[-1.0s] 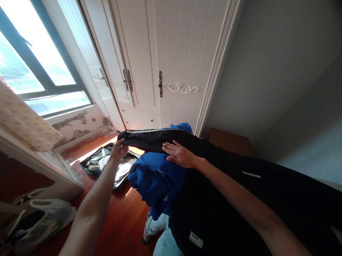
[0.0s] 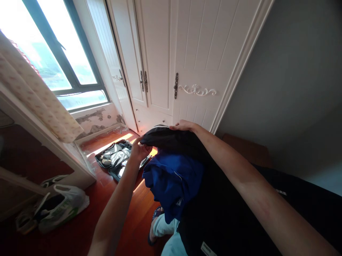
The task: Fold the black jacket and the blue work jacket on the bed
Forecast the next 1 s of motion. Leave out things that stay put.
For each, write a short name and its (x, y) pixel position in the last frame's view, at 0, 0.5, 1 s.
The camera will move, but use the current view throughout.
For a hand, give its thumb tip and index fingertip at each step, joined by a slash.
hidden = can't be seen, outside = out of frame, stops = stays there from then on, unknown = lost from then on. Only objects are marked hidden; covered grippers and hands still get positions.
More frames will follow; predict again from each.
black jacket: (248, 217) (231, 201) (231, 202)
left hand: (143, 137)/(145, 137) (144, 132)/(143, 133) (139, 131)/(143, 128)
right hand: (168, 129)/(175, 132) (150, 123)/(155, 124) (146, 122)/(151, 123)

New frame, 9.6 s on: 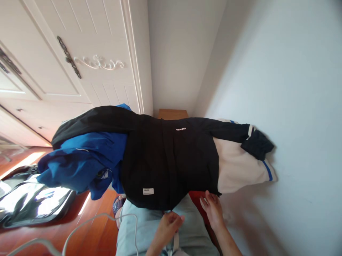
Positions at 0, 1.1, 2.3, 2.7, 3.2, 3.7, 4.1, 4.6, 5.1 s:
left hand: (184, 216)/(180, 224) (167, 210)/(170, 206) (167, 222)/(169, 242) (157, 153)/(151, 145) (162, 147)/(151, 144) (156, 131)/(151, 124) (153, 127)/(146, 123) (158, 121)/(153, 118) (158, 123)/(154, 120)
right hand: (207, 194)/(209, 196) (229, 218)/(233, 245) (168, 150)/(167, 142) (182, 157)/(180, 145) (186, 146)/(187, 138) (187, 135)/(186, 128) (206, 131)/(208, 126) (193, 123)/(195, 120) (184, 127)/(185, 122)

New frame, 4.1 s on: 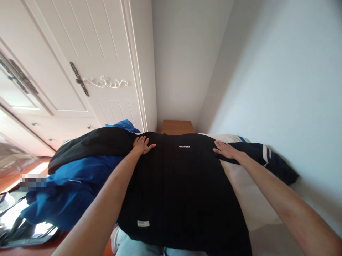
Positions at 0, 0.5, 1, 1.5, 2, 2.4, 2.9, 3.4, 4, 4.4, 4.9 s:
left hand: (155, 144)/(148, 138) (160, 138)/(155, 134) (161, 139)/(157, 135) (157, 137)/(150, 133) (192, 143)/(188, 136) (192, 151)/(189, 143) (193, 151)/(190, 144) (193, 151)/(189, 144) (201, 144)/(194, 143) (237, 166)/(234, 158) (235, 167)/(232, 159)
right hand: (212, 149)/(214, 142) (197, 141)/(199, 136) (188, 143)/(189, 137) (210, 141)/(214, 136) (207, 151)/(208, 145) (239, 163)/(239, 153) (284, 160)/(268, 148) (309, 141)/(302, 142) (270, 137)/(264, 139) (238, 155)/(232, 149) (282, 153)/(275, 145)

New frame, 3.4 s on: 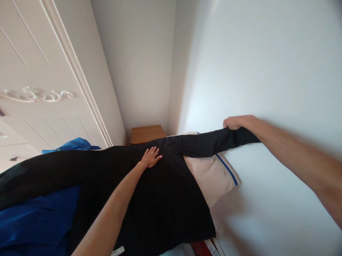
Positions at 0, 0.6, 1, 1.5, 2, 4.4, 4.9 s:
black jacket: (145, 188) (144, 187) (145, 186) (145, 188) (144, 189) (143, 208) (143, 211)
left hand: (161, 156)/(158, 149) (167, 148)/(162, 148) (196, 159)/(195, 153) (195, 161)/(194, 154) (193, 160)/(191, 153) outside outside
right hand: (232, 130)/(229, 132) (213, 131)/(210, 134) (196, 150)/(192, 146) (221, 142)/(218, 137) (207, 144)/(207, 141) outside outside

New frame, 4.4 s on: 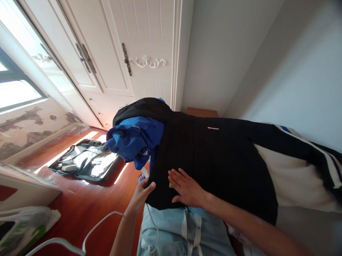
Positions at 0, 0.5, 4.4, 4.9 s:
black jacket: (202, 156) (202, 159) (212, 135) (216, 123)
left hand: (157, 182)/(158, 182) (154, 178)/(156, 182) (259, 143)/(246, 133) unknown
right hand: (171, 202)/(165, 179) (204, 208)/(195, 191) (224, 38)/(227, 37) (200, 78)/(200, 79)

